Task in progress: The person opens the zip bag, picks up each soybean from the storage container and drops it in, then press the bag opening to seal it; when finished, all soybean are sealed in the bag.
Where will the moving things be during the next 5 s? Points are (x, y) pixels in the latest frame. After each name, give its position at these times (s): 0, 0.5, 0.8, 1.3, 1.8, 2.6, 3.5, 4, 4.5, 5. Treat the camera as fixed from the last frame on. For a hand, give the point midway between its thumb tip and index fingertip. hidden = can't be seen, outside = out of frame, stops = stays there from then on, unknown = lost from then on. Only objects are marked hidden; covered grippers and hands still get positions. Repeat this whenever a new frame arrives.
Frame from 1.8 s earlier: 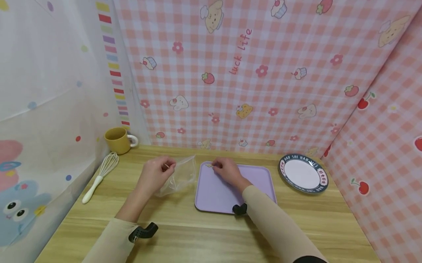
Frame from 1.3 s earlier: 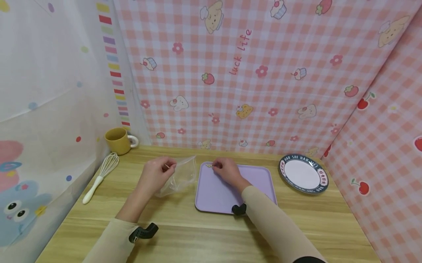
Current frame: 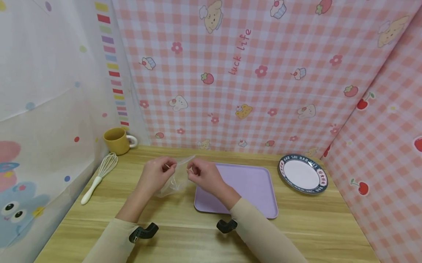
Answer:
small yellow soybean: hidden hidden hidden hidden hidden hidden (210, 167) (205, 164) (194, 170) (187, 172)
right hand: (190, 169) (189, 167) (190, 168) (207, 160) (211, 163) (210, 165) (210, 166) (205, 164) (194, 169) (188, 170)

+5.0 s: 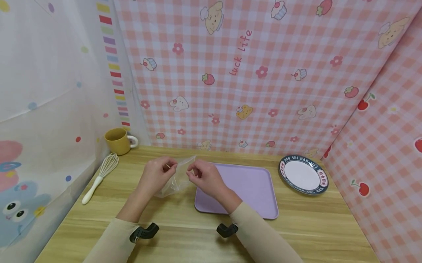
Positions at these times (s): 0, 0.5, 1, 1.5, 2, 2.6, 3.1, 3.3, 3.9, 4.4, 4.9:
small yellow soybean: hidden hidden hidden hidden hidden hidden hidden (209, 167) (205, 165) (196, 168) (188, 170)
right hand: (189, 171) (190, 169) (206, 163) (210, 165) (208, 167) (208, 166) (208, 167) (209, 167) (205, 164) (196, 167) (189, 169)

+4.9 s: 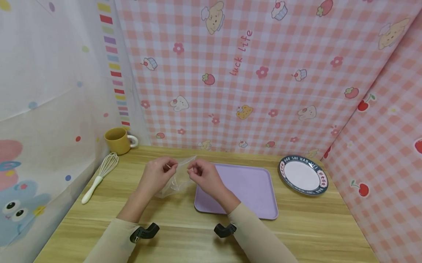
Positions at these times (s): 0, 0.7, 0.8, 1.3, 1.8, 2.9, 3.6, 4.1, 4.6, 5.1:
small yellow soybean: hidden hidden hidden hidden hidden hidden hidden (209, 169) (207, 165) (196, 167)
right hand: (189, 169) (192, 167) (194, 166) (207, 160) (209, 164) (206, 166) (207, 167) (208, 170) (207, 165) (196, 167)

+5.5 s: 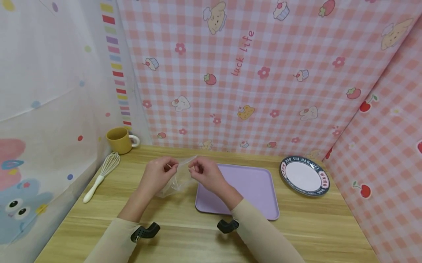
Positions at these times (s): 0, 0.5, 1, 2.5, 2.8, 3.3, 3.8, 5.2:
right hand: (190, 168) (188, 168) (194, 165) (210, 165) (209, 166) (209, 167) (209, 166) (192, 170)

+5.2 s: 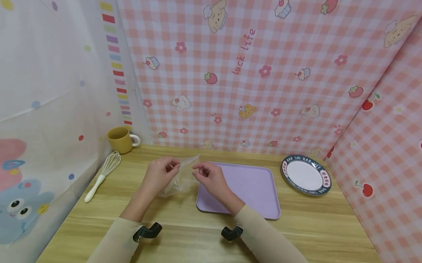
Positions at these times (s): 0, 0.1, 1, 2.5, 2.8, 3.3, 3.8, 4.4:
right hand: (193, 169) (193, 169) (208, 164) (206, 165) (205, 165) (205, 165) (204, 165) (204, 162)

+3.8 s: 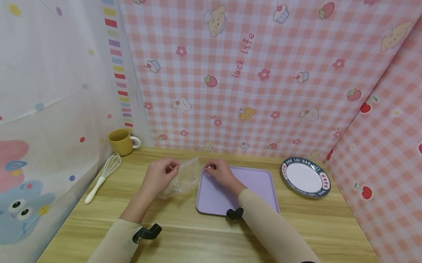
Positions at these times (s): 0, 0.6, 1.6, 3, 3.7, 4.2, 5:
clear plastic zip bag: (182, 179) (183, 178) (181, 179) (182, 180) (183, 175) (181, 173) (178, 170)
small yellow soybean: (204, 169) (204, 166) (190, 169) hidden hidden hidden hidden
left hand: (180, 165) (180, 165) (179, 165) (179, 166) (178, 173) (170, 171) (160, 163)
right hand: (203, 167) (204, 164) (190, 168) (197, 160) (198, 158) stops

